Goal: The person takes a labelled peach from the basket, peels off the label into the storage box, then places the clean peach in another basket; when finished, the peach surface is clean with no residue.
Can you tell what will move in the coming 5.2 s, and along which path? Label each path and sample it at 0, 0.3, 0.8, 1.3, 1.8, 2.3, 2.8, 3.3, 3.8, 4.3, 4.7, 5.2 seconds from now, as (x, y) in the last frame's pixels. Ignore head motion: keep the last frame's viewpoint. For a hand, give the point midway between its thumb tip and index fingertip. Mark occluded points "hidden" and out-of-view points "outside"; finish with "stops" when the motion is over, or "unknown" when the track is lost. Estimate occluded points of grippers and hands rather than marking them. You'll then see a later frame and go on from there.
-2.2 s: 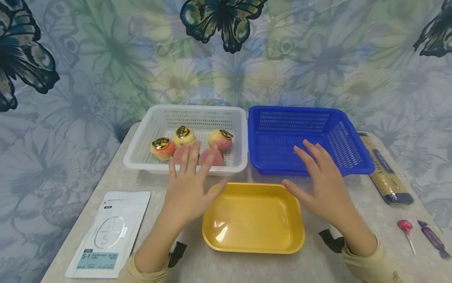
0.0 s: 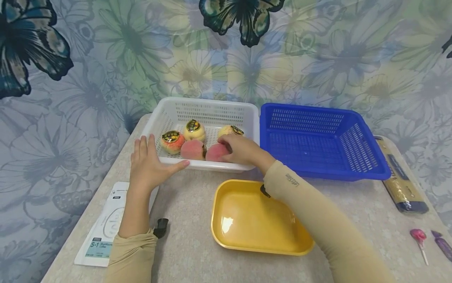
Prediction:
pink peach: (218, 154) (218, 154) (221, 153) (223, 145) (226, 142) (234, 141) (243, 145) (249, 147) (252, 151) (250, 160) stops
round black-and-gold sticker label: hidden hidden (228, 147) (231, 141) (235, 138) (241, 136) (251, 139) (256, 142) (260, 145) (259, 155) (261, 157) (260, 160)
right hand: (212, 151) (211, 152) (212, 152) (213, 144) (216, 140) (224, 141) (233, 144) (239, 146) (242, 151) (241, 160) (248, 158) (255, 152)

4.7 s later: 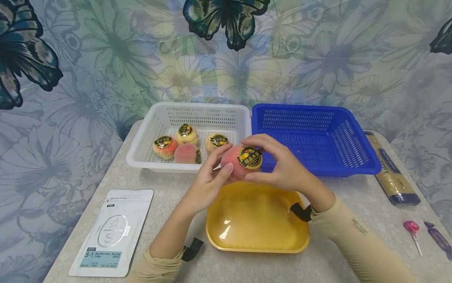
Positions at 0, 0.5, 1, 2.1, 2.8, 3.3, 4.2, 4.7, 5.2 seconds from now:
round black-and-gold sticker label: (250, 158) (249, 161) (250, 163) (252, 161) (267, 159) (272, 168) (275, 196) (264, 209) (264, 208)
left hand: (228, 155) (228, 157) (228, 157) (224, 154) (221, 152) stops
right hand: (238, 159) (244, 153) (244, 157) (247, 156) (263, 164) (273, 170) (269, 193) (256, 207) (255, 207)

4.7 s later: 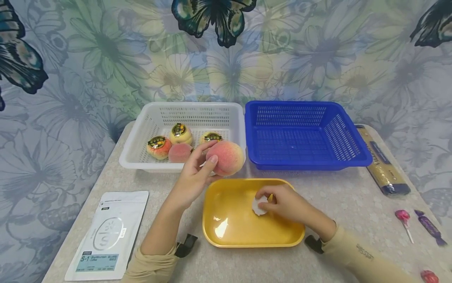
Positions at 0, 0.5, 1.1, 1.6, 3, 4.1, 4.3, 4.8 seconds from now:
pink peach: (225, 158) (225, 158) (227, 158) (228, 160) (299, 131) (322, 153) (321, 153) (327, 154)
left hand: (212, 149) (212, 150) (213, 148) (212, 143) (296, 124) (316, 150) (312, 150) (312, 144)
right hand: (251, 204) (251, 204) (252, 207) (266, 192) (347, 151) unknown

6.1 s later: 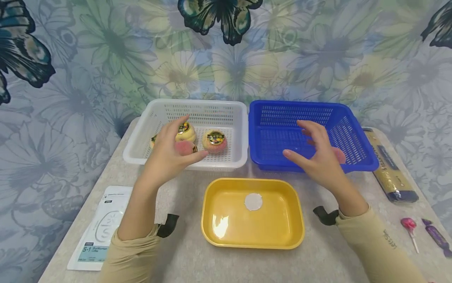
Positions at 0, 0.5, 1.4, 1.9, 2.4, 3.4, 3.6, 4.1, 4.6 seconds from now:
yellow-pink peach: (215, 141) (215, 141) (212, 142) (211, 145) (210, 136) (226, 147) (228, 150) (230, 152) (231, 154)
round black-and-gold sticker label: (215, 138) (215, 138) (211, 139) (210, 143) (211, 132) (233, 142) (237, 145) (238, 145) (239, 140)
left hand: (192, 134) (146, 147) unknown
right hand: (285, 137) (225, 134) (202, 139) (201, 143) (200, 136) (220, 146) (224, 147) (235, 152) (244, 145)

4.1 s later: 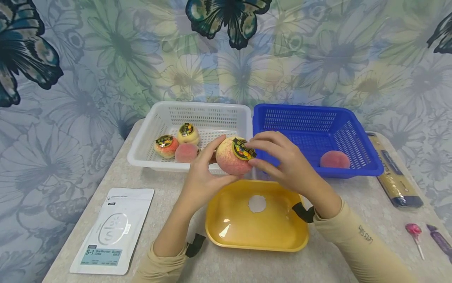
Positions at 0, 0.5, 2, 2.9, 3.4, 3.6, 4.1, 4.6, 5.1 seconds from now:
yellow-pink peach: (235, 156) (236, 158) (230, 154) (239, 151) (264, 145) (280, 144) (304, 143) (313, 152) (310, 159)
round black-and-gold sticker label: (244, 149) (245, 144) (271, 220) (271, 223) (266, 211) stops
left hand: (228, 157) (229, 158) (223, 155) (233, 152) (259, 145) (274, 143) (297, 141) (306, 149) (305, 154)
right hand: (242, 156) (250, 149) (269, 217) (268, 219) (291, 189) (317, 173) (349, 158) (354, 157) (355, 156)

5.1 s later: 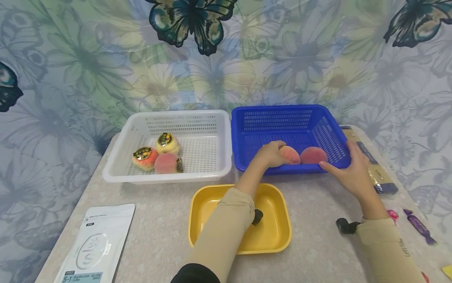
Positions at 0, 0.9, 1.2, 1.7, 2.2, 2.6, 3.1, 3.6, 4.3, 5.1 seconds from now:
left hand: (283, 152) (284, 144) (289, 135) (236, 137) (153, 153) (136, 162) (125, 168) (122, 172) unknown
right hand: (330, 151) (330, 151) (329, 150) (330, 151) (328, 148) (296, 138) (227, 140) (178, 152) (161, 161) (158, 162)

